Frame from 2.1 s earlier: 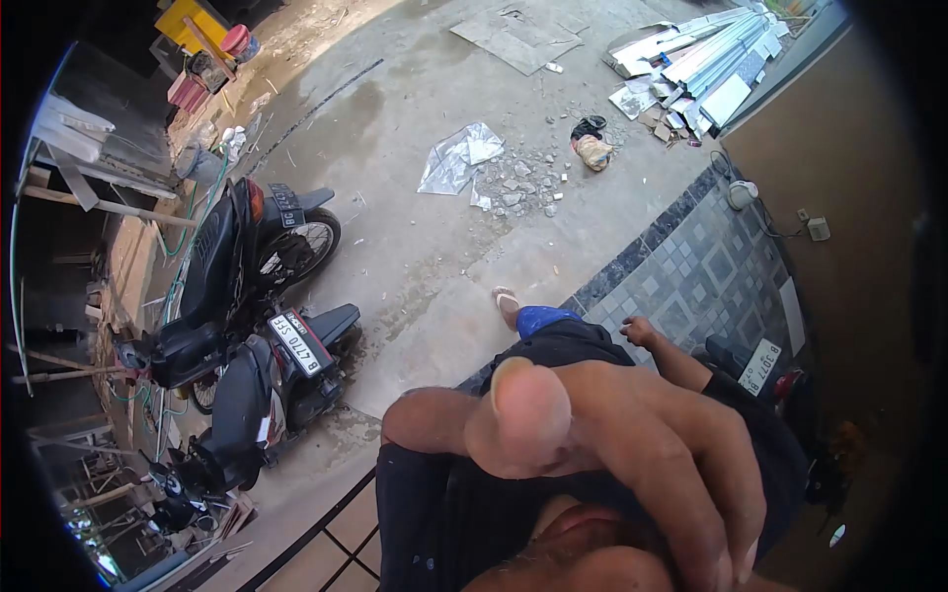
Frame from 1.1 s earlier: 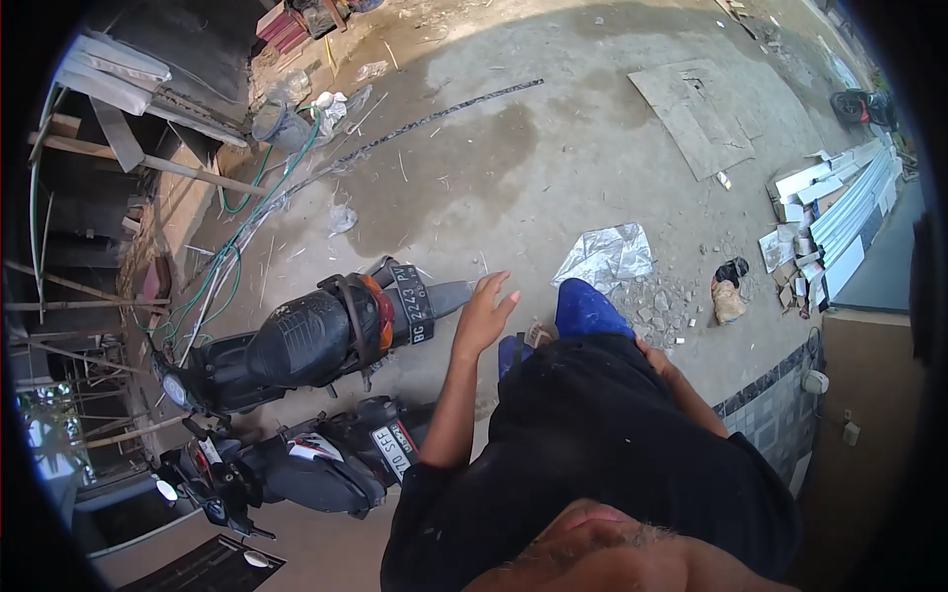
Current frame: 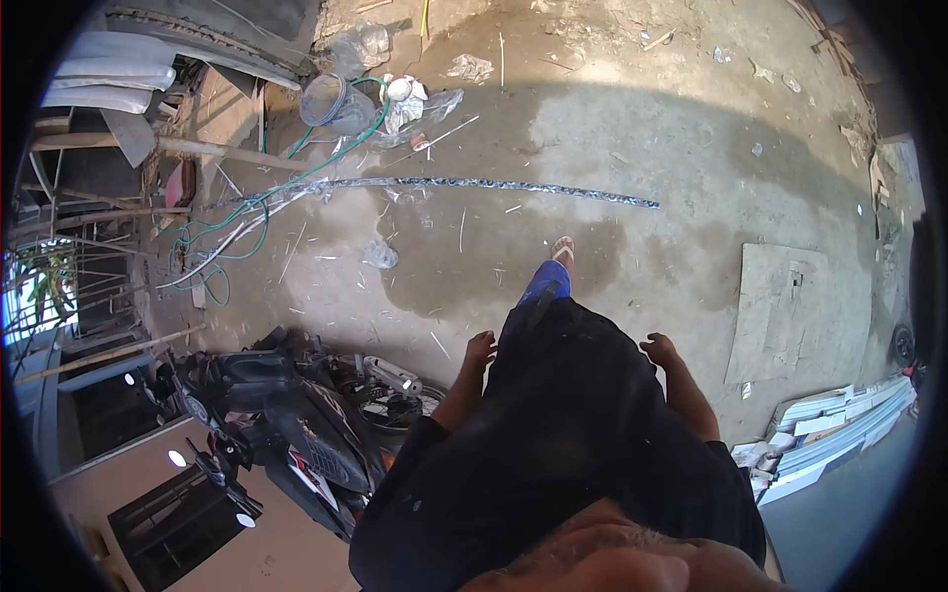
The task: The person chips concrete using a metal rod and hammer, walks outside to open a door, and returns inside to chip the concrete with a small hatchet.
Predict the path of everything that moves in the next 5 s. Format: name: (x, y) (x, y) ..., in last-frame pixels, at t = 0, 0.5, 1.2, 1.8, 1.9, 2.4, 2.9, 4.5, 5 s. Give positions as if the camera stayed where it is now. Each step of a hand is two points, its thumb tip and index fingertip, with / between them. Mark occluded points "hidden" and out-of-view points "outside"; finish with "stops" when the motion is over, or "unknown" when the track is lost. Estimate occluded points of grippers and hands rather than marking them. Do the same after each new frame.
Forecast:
left hand: (493, 332)/(494, 333) (528, 66)/(522, 67) (557, 41)/(555, 50) outside outside outside outside outside outside
right hand: (641, 343)/(649, 334) (674, 246)/(675, 244) outside outside outside outside outside unknown

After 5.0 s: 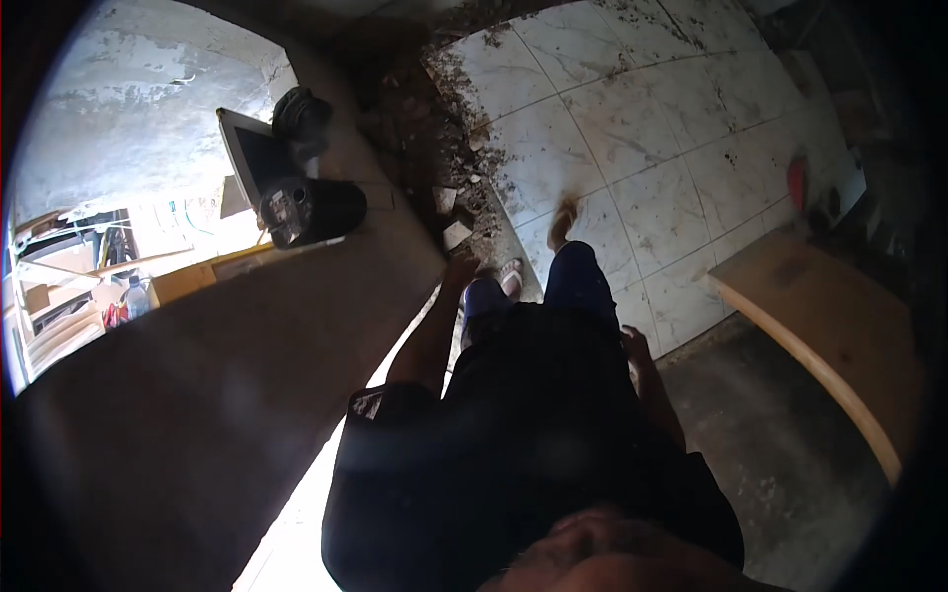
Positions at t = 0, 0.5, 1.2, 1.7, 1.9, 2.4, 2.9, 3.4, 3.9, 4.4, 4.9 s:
small hatchet-hammer with wooden handle: hidden hidden hidden (451, 32) (451, 32) (451, 32) (451, 32) (448, 32) (447, 29) (442, 22) (413, 20)
metal chisel rod: hidden hidden hidden hidden hidden hidden hidden hidden (431, 31) (442, 31) (401, 16)
left hand: (477, 259)/(474, 257) (494, 205)/(496, 212) (501, 76)/(494, 84) (505, 32)/(503, 45) (475, 23)/(472, 33) outside/(456, 0) (473, 0)/(478, 6) (436, 11)/(434, 14) (435, 1)/(430, 0) (442, 6)/(439, 8) (418, 6)/(422, 17)
right hand: (615, 331)/(619, 329) (668, 198)/(671, 198) (611, 71)/(616, 79) outside outside outside outside (443, 30)/(447, 26) (440, 31)/(439, 30) (447, 32)/(454, 27) (408, 16)/(413, 21)

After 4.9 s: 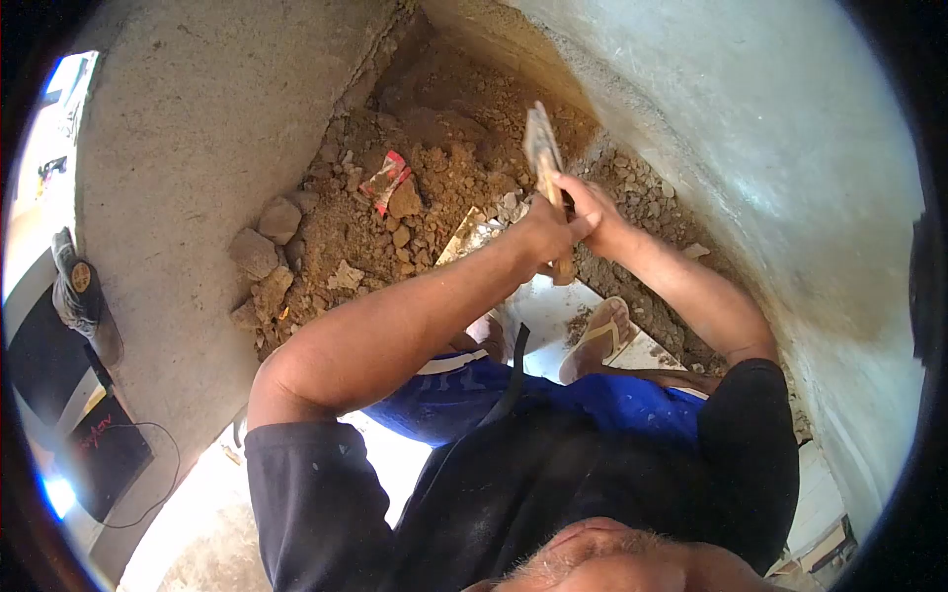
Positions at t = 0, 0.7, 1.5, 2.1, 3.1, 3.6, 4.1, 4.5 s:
small hatchet-hammer with wooden handle: (551, 186) (385, 137) (421, 139) (407, 125) (390, 148) (391, 128) (382, 125) (395, 139)
metal chisel rod: (551, 145) hidden hidden (594, 168) (583, 185) (590, 180) (596, 176) hidden
left hand: (594, 212)/(566, 217) (385, 119)/(415, 120) (414, 122)/(445, 125) (396, 110)/(437, 104) (379, 128)/(409, 127) (383, 109)/(414, 102) (374, 105)/(403, 98) (386, 116)/(413, 118)
right hand: (558, 170)/(547, 191) (544, 151)/(543, 152) (544, 152)/(547, 154) (607, 182)/(609, 187) (588, 203)/(593, 207) (515, 140)/(518, 139) (602, 191)/(606, 192) (602, 208)/(604, 206)

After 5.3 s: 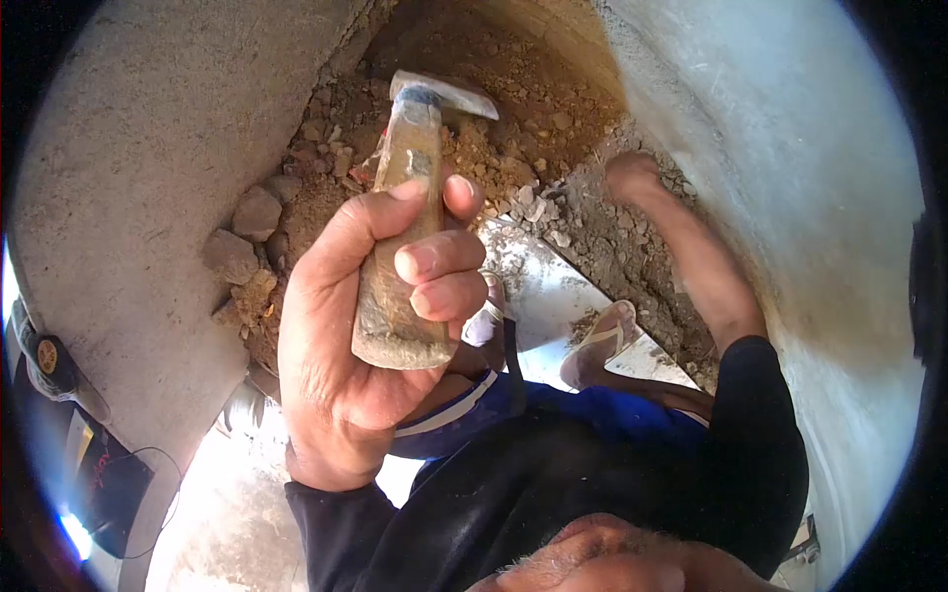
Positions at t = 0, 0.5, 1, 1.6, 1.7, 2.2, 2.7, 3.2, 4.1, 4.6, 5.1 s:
small hatchet-hammer with wooden handle: (410, 197) (411, 195) (514, 82) (605, 158) (642, 204) (533, 109) (645, 196) (614, 151) (655, 223) (598, 160) (565, 110)
metal chisel rod: hidden hidden (687, 325) (729, 344) (722, 344) (731, 358) (730, 343) (737, 357) (738, 349) stops
left hand: (396, 184)/(452, 181) (398, 186)/(453, 181) (526, 128)/(513, 122) (614, 183)/(612, 183) (640, 220)/(637, 214) (546, 152)/(548, 141) (646, 225)/(643, 207) (614, 187)/(617, 167) (643, 259)/(648, 216) (592, 190)/(589, 154) (579, 160)/(564, 127)
right hand: (621, 178)/(624, 178) (631, 189)/(633, 191) (720, 344)/(707, 325) (748, 386)/(750, 358) (742, 386)/(742, 358) (748, 400)/(750, 377) (747, 386)/(749, 358) (751, 399)/(755, 376) (754, 389)/(757, 366) stops

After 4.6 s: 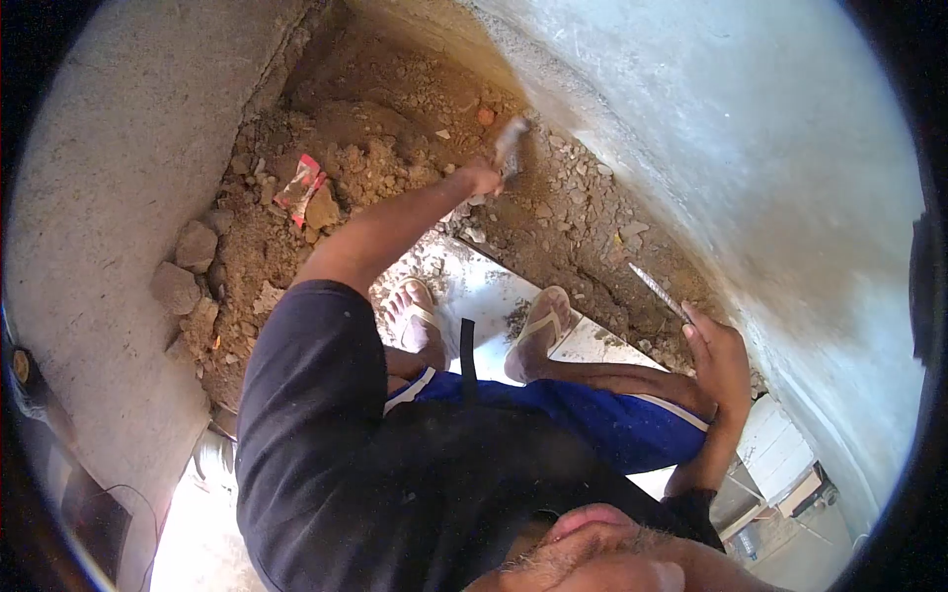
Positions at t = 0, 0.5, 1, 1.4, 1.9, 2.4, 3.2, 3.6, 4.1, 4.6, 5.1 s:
small hatchet-hammer with wooden handle: (504, 155) (464, 114) (509, 167) (555, 193) (485, 133) (509, 153) (435, 156) (351, 170) (412, 182) (411, 158) (381, 150)
metal chisel rod: (664, 296) (658, 294) (660, 295) (658, 290) (659, 293) (647, 280) (552, 153) (533, 131) (528, 127) (532, 130) (502, 137)
left hand: (500, 184)/(495, 151) (483, 157)/(466, 130) (515, 214)/(501, 172) (545, 225)/(552, 202) (503, 170)/(490, 136) (510, 191)/(506, 166) (443, 226)/(435, 165) (388, 242)/(364, 165) (441, 250)/(416, 167) (439, 220)/(420, 147) (406, 216)/(391, 139)
right hand: (691, 331)/(689, 310) (687, 329)/(685, 305) (690, 327)/(687, 306) (687, 326)/(683, 304) (689, 328)/(686, 308) (680, 316)/(675, 293) (568, 164)/(572, 166) (534, 144)/(536, 146) (532, 145)/(533, 148) (539, 150)/(544, 146) (513, 151)/(516, 148)

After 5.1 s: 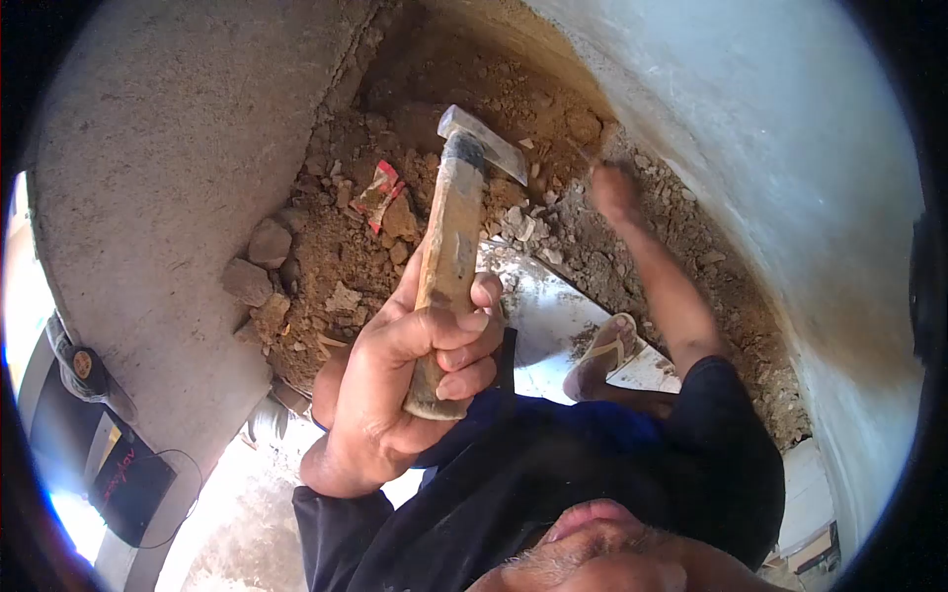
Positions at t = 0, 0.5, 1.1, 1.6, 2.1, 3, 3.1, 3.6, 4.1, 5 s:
small hatchet-hammer with wooden handle: (452, 244) (439, 245) (421, 253) (417, 267) (408, 284) (410, 286) (405, 287) (436, 300) (393, 287) (410, 305)
metal chisel rod: (587, 157) hidden hidden hidden (603, 132) (638, 169) (636, 168) (626, 160) (620, 168) (608, 183)
left hand: (474, 335)/(464, 218) (456, 330)/(450, 219) (444, 334)/(435, 223) (433, 342)/(435, 236) (428, 362)/(430, 244) (420, 356)/(426, 266) (416, 349)/(423, 266) (448, 371)/(453, 276) (400, 361)/(420, 278) (410, 372)/(442, 295)
right hand: (597, 173)/(600, 169) (588, 148)/(593, 149) (672, 242)/(673, 241) (639, 191)/(639, 190) (610, 155)/(613, 156) (647, 189)/(649, 188) (682, 226)/(685, 229) (633, 173)/(636, 171) (636, 207)/(639, 207) (608, 202)/(616, 202)

